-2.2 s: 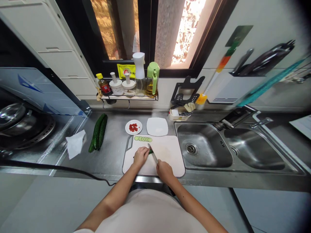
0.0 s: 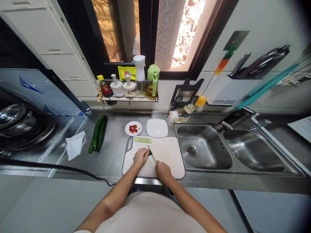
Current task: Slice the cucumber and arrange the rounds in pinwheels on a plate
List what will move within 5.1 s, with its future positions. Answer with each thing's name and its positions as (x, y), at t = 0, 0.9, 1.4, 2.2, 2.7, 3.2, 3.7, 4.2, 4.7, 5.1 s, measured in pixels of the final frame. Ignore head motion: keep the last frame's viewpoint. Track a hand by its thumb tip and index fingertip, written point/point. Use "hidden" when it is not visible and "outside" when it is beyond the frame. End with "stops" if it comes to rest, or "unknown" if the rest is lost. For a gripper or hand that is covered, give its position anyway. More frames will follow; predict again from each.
kitchen knife with black handle: (153, 157) (153, 158) (154, 159) (152, 154) (154, 159) (153, 156) (153, 156) (156, 161) (159, 158) (163, 159)
left hand: (148, 152)/(150, 152) (148, 152)/(150, 152) (148, 152)/(150, 152) (148, 152)/(150, 152) (148, 152)/(150, 152) (148, 152)/(149, 152) (148, 152)/(149, 152) (148, 152)/(150, 151) (148, 151)/(149, 149) (148, 148)/(149, 145)
right hand: (159, 165)/(157, 165) (159, 166)/(157, 166) (160, 168)/(159, 168) (157, 162)/(156, 161) (160, 168)/(158, 167) (158, 164)/(157, 163) (158, 163)/(157, 163) (161, 170)/(160, 171) (166, 167)/(165, 166) (170, 164)/(168, 157)

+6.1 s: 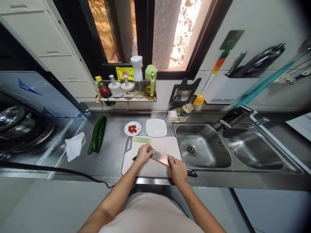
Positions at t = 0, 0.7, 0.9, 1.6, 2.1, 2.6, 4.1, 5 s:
partly cut cucumber piece: (140, 156) (140, 156) (140, 156) (140, 156) (140, 156) (140, 156) (132, 146) (129, 142)
round cucumber slice: (153, 151) (150, 142) stops
left hand: (152, 150)/(152, 150) (148, 142)/(149, 140) (147, 140)/(150, 139) (149, 140)/(151, 140) (148, 142)/(151, 140) (148, 141)/(150, 139) (134, 148)/(132, 142) (132, 143)/(127, 138)

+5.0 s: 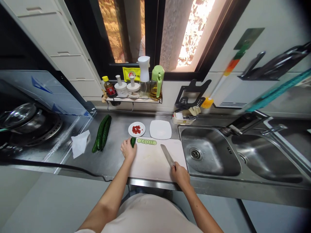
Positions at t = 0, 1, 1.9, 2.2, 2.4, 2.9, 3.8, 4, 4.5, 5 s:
kitchen knife with black handle: (169, 157) (169, 157) (163, 162) (160, 163) (160, 163) (161, 165) (159, 163) stops
round cucumber slice: (155, 142) (155, 143) (150, 154) stops
left hand: (135, 144)/(131, 138) (153, 144)/(155, 142) (146, 152)/(147, 150) stops
right hand: (174, 166)/(174, 165) (173, 166)/(174, 166) (169, 169)/(169, 171) (167, 171)/(167, 172) (167, 170)/(167, 172) (168, 171)/(168, 172) (168, 172)/(166, 171) (168, 171)/(165, 170) stops

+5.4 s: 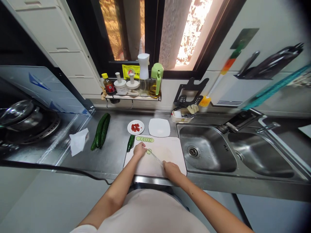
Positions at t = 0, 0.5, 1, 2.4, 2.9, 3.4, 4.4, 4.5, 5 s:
kitchen knife with black handle: (157, 159) (158, 160) (161, 162) (166, 156) (167, 157) (166, 157) (164, 157) (163, 158) (160, 160)
round cucumber slice: (149, 151) (149, 151) (149, 151) (134, 142) (136, 143) stops
round cucumber slice: (152, 140) (152, 140) (152, 140) (152, 140) (152, 140) (152, 140) (150, 149) stops
left hand: (146, 149)/(145, 147) (146, 149)/(145, 147) (146, 149)/(146, 147) (138, 144)/(139, 142) (144, 143)/(145, 141) (151, 141)/(152, 138) (148, 149)/(149, 147) stops
right hand: (168, 168)/(164, 166) (168, 168)/(164, 166) (171, 172)/(168, 171) (172, 165)/(171, 167) (173, 166)/(172, 168) unknown

